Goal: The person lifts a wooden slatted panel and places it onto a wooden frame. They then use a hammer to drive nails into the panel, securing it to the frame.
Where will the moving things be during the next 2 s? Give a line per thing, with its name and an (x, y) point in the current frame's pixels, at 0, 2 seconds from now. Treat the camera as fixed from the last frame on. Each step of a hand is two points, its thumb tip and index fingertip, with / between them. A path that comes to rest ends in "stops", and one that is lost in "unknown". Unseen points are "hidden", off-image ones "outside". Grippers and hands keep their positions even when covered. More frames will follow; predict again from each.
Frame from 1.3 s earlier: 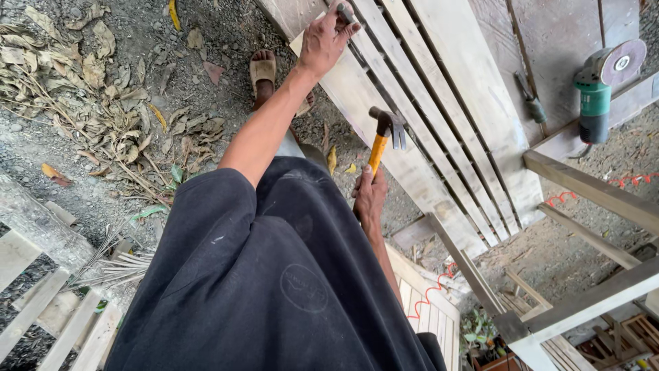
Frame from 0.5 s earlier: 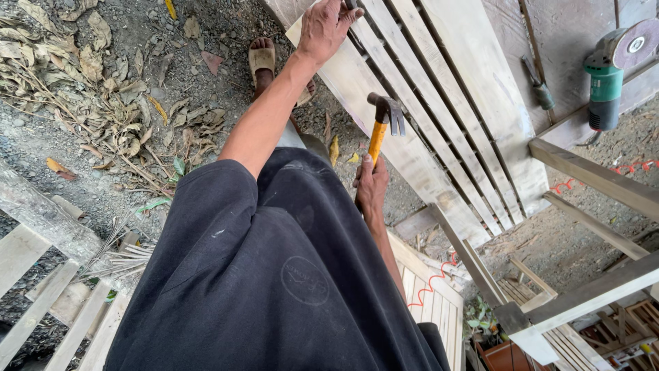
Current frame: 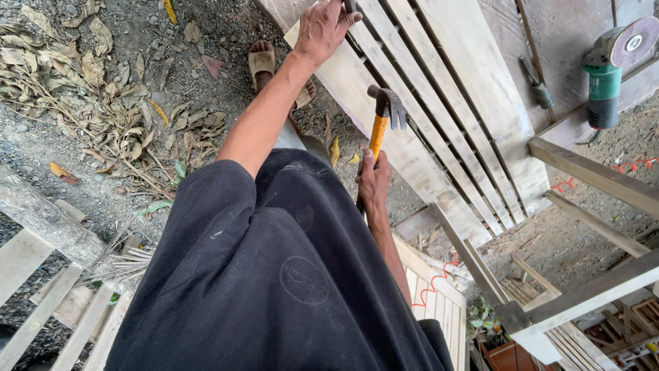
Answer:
yellow-handled claw hammer: (379, 132) (394, 120)
left hand: (358, 14)/outside (378, 8)/(377, 6)
right hand: (368, 149)/(364, 158) (381, 138)/(377, 144)

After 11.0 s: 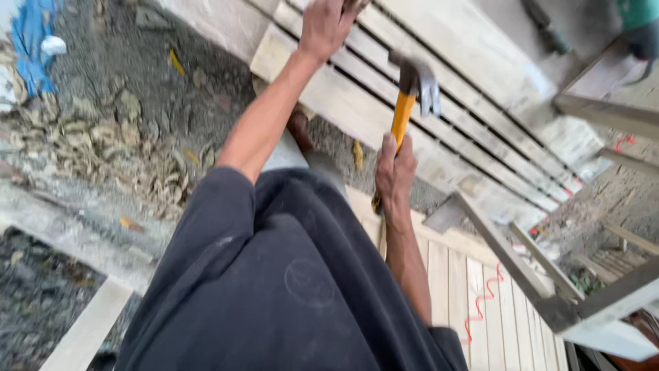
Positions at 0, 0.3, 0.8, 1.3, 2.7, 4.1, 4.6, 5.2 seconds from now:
yellow-handled claw hammer: (402, 116) (402, 127) (395, 130) (393, 129) (391, 141) (378, 137) (383, 151) (378, 152)
metal nail punch: (350, 4) (331, 14) (337, 21) (343, 24) (328, 46) (331, 48) (309, 66) (313, 71)
left hand: (359, 5)/(355, 2) (343, 21)/(335, 22) (349, 24)/(339, 22) (355, 28)/(345, 22) (339, 46)/(331, 42) (337, 50)/(331, 41) (324, 71)/(314, 63) (325, 75)/(316, 65)
right hand: (389, 134)/(388, 144) (390, 141)/(386, 149) (386, 145)/(383, 157) (384, 143)/(381, 155) (381, 154)/(379, 166) (369, 153)/(374, 155) (376, 169)/(375, 179) (372, 169)/(373, 176)

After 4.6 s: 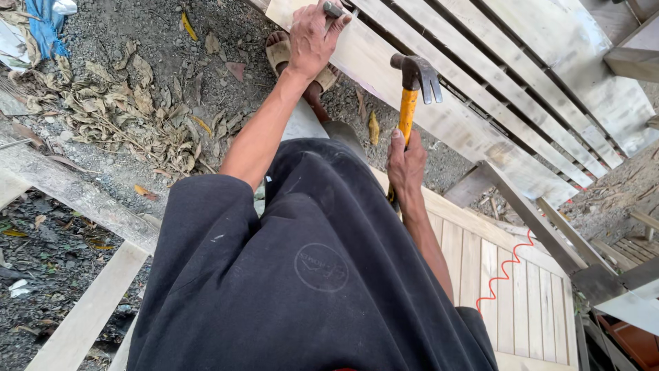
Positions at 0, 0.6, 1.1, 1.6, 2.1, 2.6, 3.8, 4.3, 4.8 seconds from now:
yellow-handled claw hammer: (407, 112) (402, 113) (415, 124) (389, 100) (417, 190) (426, 196) (411, 219) (418, 207) (485, 247)
metal nail punch: (332, 11) (336, 15) (350, 29) outside (313, 95) (431, 91) (457, 102) (459, 107) (466, 123)
left hand: (348, 18)/(337, 9) (349, 20)/(339, 8) (359, 30)/(351, 17) (352, 15)/outside (331, 95)/(324, 93) (436, 110)/(429, 102) (465, 113)/(460, 101) (468, 116)/(463, 109) (460, 125)/(472, 119)
right hand: (398, 131)/(396, 144) (395, 131)/(394, 141) (399, 150)/(402, 135) (385, 132)/(390, 131) (405, 200)/(407, 207) (408, 206)/(404, 209) (398, 219)/(394, 221) (405, 212)/(400, 216) (472, 238)/(471, 223)

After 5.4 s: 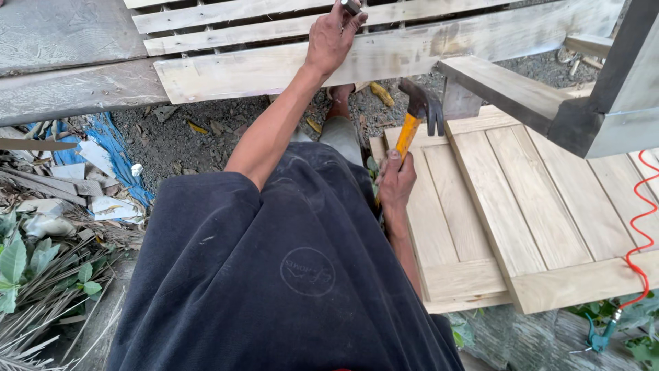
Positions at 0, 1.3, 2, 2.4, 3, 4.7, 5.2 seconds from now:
yellow-handled claw hammer: (408, 132) (403, 133) (423, 123) (395, 113) (404, 128) (412, 93) (414, 87)
metal nail punch: (350, 8) (352, 6) (369, 24) (357, 3) outside hidden hidden
left hand: (364, 19)/(355, 12) (364, 12)/(357, 3) (367, 29)/(369, 12) (367, 7)/outside outside unknown
right hand: (395, 150)/(387, 157) (390, 148)/(384, 159) (394, 127)/(393, 121) (385, 131)/(385, 139) (393, 144)/(386, 155) (401, 109)/(396, 118) (402, 107)/(397, 119)

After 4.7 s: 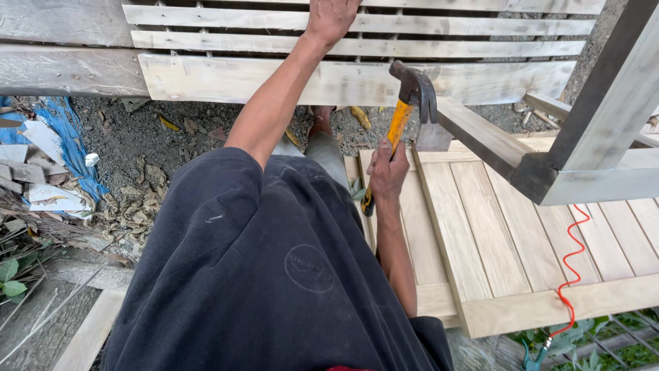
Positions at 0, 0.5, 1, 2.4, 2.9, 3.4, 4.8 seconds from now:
yellow-handled claw hammer: (397, 124) (400, 119) (448, 102) (404, 104) (442, 42) (392, 138) (388, 165)
right hand: (386, 138)/(380, 144) (387, 136)/(380, 145) (414, 127)/(412, 113) (392, 120)/(389, 136) (413, 62)/(408, 55) (382, 154)/(380, 163) (384, 179)/(390, 181)

